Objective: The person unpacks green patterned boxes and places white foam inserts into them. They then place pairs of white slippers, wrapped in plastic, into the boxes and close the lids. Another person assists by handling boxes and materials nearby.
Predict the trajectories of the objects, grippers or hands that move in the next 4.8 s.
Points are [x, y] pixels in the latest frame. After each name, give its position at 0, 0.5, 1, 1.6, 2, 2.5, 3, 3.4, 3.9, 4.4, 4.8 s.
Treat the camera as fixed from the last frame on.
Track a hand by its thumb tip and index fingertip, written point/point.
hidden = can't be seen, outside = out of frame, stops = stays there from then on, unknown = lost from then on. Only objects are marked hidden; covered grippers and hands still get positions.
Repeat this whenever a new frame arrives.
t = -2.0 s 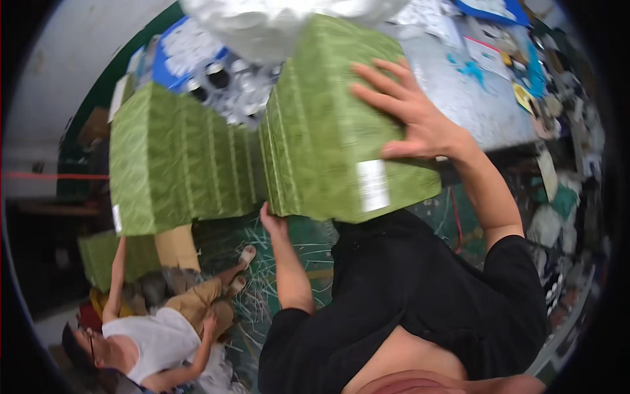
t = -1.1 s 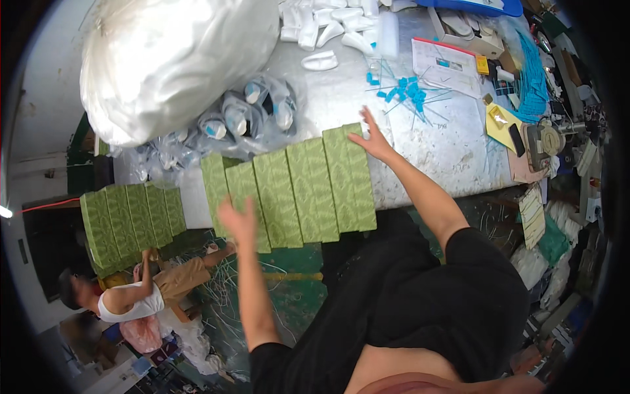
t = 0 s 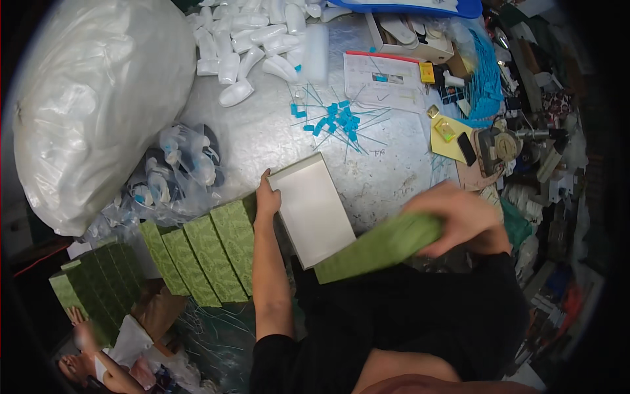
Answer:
green shoebox base: [312, 210] [326, 237] [326, 237] [326, 237] [358, 197] [352, 210] stops
green shoebox base: [239, 246] [249, 241] [299, 240] [309, 227] stops
green shoebox base: [215, 259] [215, 259] [215, 259] [215, 259] [232, 249] [274, 245] [268, 223] [269, 237] stops
green shoebox base: [191, 266] [191, 266] [191, 266] [191, 266] [191, 266] [191, 266] [191, 266] [194, 259] [231, 262] [240, 238] [232, 241]
green patterned box lid: [379, 248] [371, 70] [359, 75] stops
green patterned box lid: [235, 246] [242, 243] [298, 238] [377, 104] [384, 72] stops
green patterned box lid: [212, 259] [212, 259] [212, 259] [212, 259] [224, 248] [270, 243] [213, 353] hidden [26, 105] stops
green patterned box lid: [189, 266] [189, 266] [189, 266] [189, 266] [189, 266] [189, 266] [189, 266] [194, 256] [231, 257] [201, 340] hidden
left hand: [274, 192]/[267, 168] [267, 248]/[238, 232] [272, 229]/[254, 217] [270, 210]/[237, 200] [253, 255]/[219, 239] [256, 234]/[239, 213] [243, 204]/[228, 192] [220, 253]/[190, 238] [231, 271]/[209, 244] [212, 218]/[207, 212] [183, 247]/[154, 233]
right hand: [423, 255]/[403, 214] [383, 110]/[379, 97] [277, 223]/[274, 190] [424, 146]/[427, 126] [335, 191]/[347, 169] [251, 222]/[260, 190] [272, 365]/[223, 330] unknown

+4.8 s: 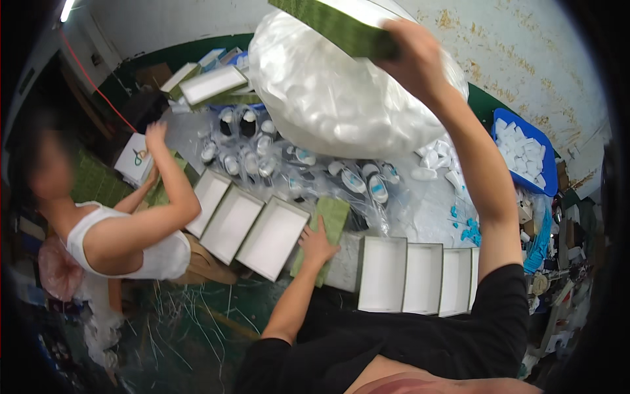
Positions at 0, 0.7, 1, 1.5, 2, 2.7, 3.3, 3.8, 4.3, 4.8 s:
green shoebox base: [475, 276] [475, 276] [475, 276] [475, 276] [475, 276] [475, 282] [468, 294] [469, 289] stops
green shoebox base: [323, 239] [335, 275] [346, 251] [332, 258] [334, 259] [331, 251] stops
green patterned box lid: [321, 237] [335, 273] [326, 275] hidden hidden hidden hidden hidden hidden hidden
left hand: [338, 248]/[317, 217] [319, 261]/[318, 248] [332, 234]/[325, 224] [327, 234]/[325, 216] [312, 247]/[312, 239] [327, 272]/[320, 255] [321, 286]/[316, 268] [202, 237]/[199, 227] [197, 185]/[190, 174] [185, 96]/[184, 93]
right hand: [375, 50]/[382, 25] [327, 252]/[342, 235] [334, 296]/[342, 269] [404, 9]/outside [425, 39]/[425, 18] [453, 302]/[457, 304] [440, 291]/[452, 286] [265, 251]/[283, 241] [274, 241]/[284, 234] [227, 115]/[235, 107]

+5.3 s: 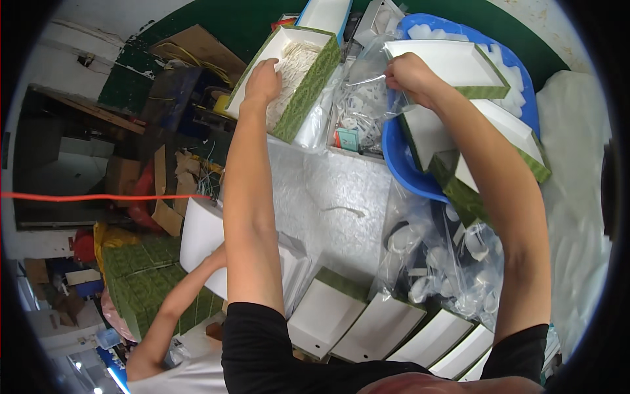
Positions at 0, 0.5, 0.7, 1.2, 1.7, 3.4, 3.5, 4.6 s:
bunch of white sachets: hidden hidden hidden hidden [297, 58] [323, 310] [322, 310] [375, 338]
bunch of blue-printed sachets: hidden hidden hidden hidden hidden [357, 310] [355, 308] [397, 342]
green box of white sachets: [287, 81] [287, 81] [287, 81] [292, 94] [289, 100] hidden hidden [279, 95]
left hand: [276, 74]/[276, 59] [295, 51]/[291, 46] [287, 52]/[284, 48] [320, 66]/[309, 56] [307, 62]/[302, 55] [328, 305]/[330, 303] [325, 307]/[327, 305] [386, 335]/[386, 331]
right hand: [388, 70]/[383, 73] [381, 78]/[373, 77] [368, 101]/[357, 105] [354, 97]/[356, 94] [358, 100]/[356, 95] [350, 313]/[363, 308] [346, 315]/[363, 309] [387, 342]/[392, 339]

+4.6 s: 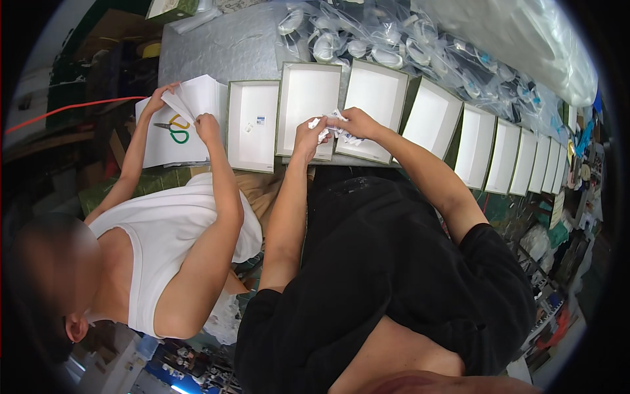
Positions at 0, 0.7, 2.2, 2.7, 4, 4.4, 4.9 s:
bunch of white sachets: [318, 128] [348, 126] [454, 157] [482, 165] [526, 178] [542, 179] [553, 177]
bunch of blue-printed sachets: [344, 126] [391, 134] [476, 166] [498, 174] [533, 186] [546, 187] [554, 186]
left hand: [324, 116]/[327, 120] [354, 122]/[352, 123] [462, 155]/[455, 155] [486, 167]/[480, 165] [532, 173]/[525, 176] [546, 180]/[542, 180] [556, 178]/[550, 177]
right hand: [329, 123]/[339, 128] [381, 124]/[389, 134] [479, 158]/[473, 158] [498, 169]/[492, 168] [535, 180]/[531, 179] [548, 183]/[543, 184] [556, 183]/[552, 179]

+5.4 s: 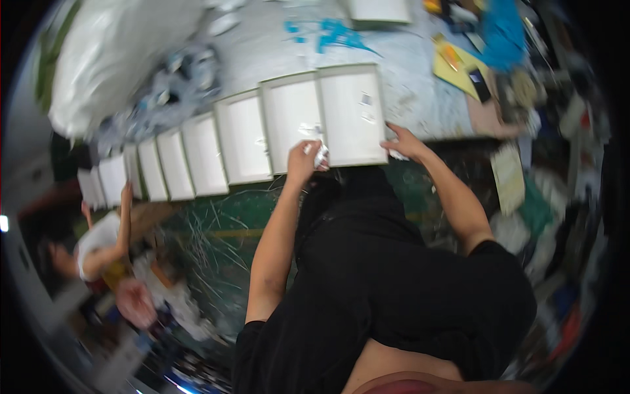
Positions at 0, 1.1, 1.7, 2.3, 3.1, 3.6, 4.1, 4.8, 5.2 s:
bunch of white sachets: [319, 155] [233, 280] [176, 292] [133, 269] [122, 237] [116, 217] [91, 200] [73, 138] hidden
bunch of blue-printed sachets: [397, 153] [221, 248] [167, 270] [133, 264] [121, 236] [115, 227] [98, 221] [79, 124] hidden
left hand: [319, 144]/[320, 146] [228, 280]/[228, 275] [171, 289]/[171, 287] [132, 268]/[134, 267] [121, 236]/[122, 232] [114, 216]/[114, 212] [90, 200]/[90, 196] [72, 138]/[72, 135] [77, 148]/[76, 144]
right hand: [386, 144]/[388, 124] [214, 251]/[216, 248] [164, 271]/[165, 270] [132, 265]/[132, 263] [120, 237]/[122, 235] [114, 227]/[116, 226] [96, 222]/[98, 220] [78, 127]/[79, 121] [82, 103]/[84, 97]

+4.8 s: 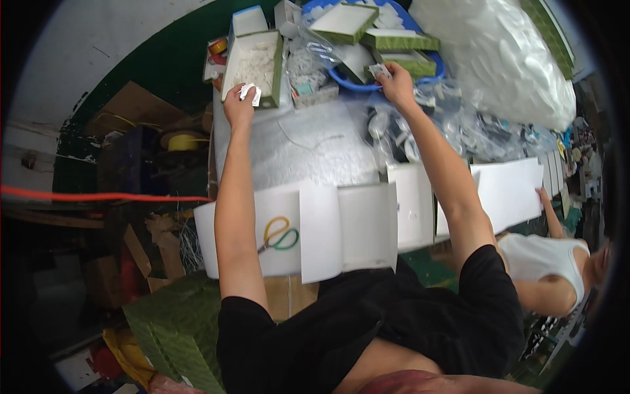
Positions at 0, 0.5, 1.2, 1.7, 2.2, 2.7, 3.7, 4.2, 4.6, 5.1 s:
white lining paper sheet: [345, 231] [345, 231] [372, 202] [356, 210] [363, 207] [383, 195] [379, 201] stops
sneaker in clear plastic bag: hidden hidden hidden [381, 126] [381, 126] [381, 126] [359, 145] [322, 148] [325, 182] [347, 202]
sneaker in clear plastic bag: hidden hidden hidden hidden hidden hidden [492, 155] [484, 177] [374, 203] [373, 211]
left hand: [254, 89]/[245, 85] [302, 114]/[296, 106] [385, 235]/[388, 217] [355, 241]/[355, 222] [348, 231]/[344, 222] [384, 212]/[387, 196] [357, 115]/[352, 111] [287, 153]/[282, 140] [295, 214]/[274, 202] [337, 224]/[315, 214]
right hand: [377, 74]/[380, 68] [333, 44]/[334, 39] [346, 234]/[352, 224] [387, 244]/[387, 231] [384, 233]/[381, 216] [463, 155]/[451, 150] [490, 149]/[496, 144] [494, 174]/[482, 161] [378, 215]/[392, 191] [370, 220]/[390, 205]

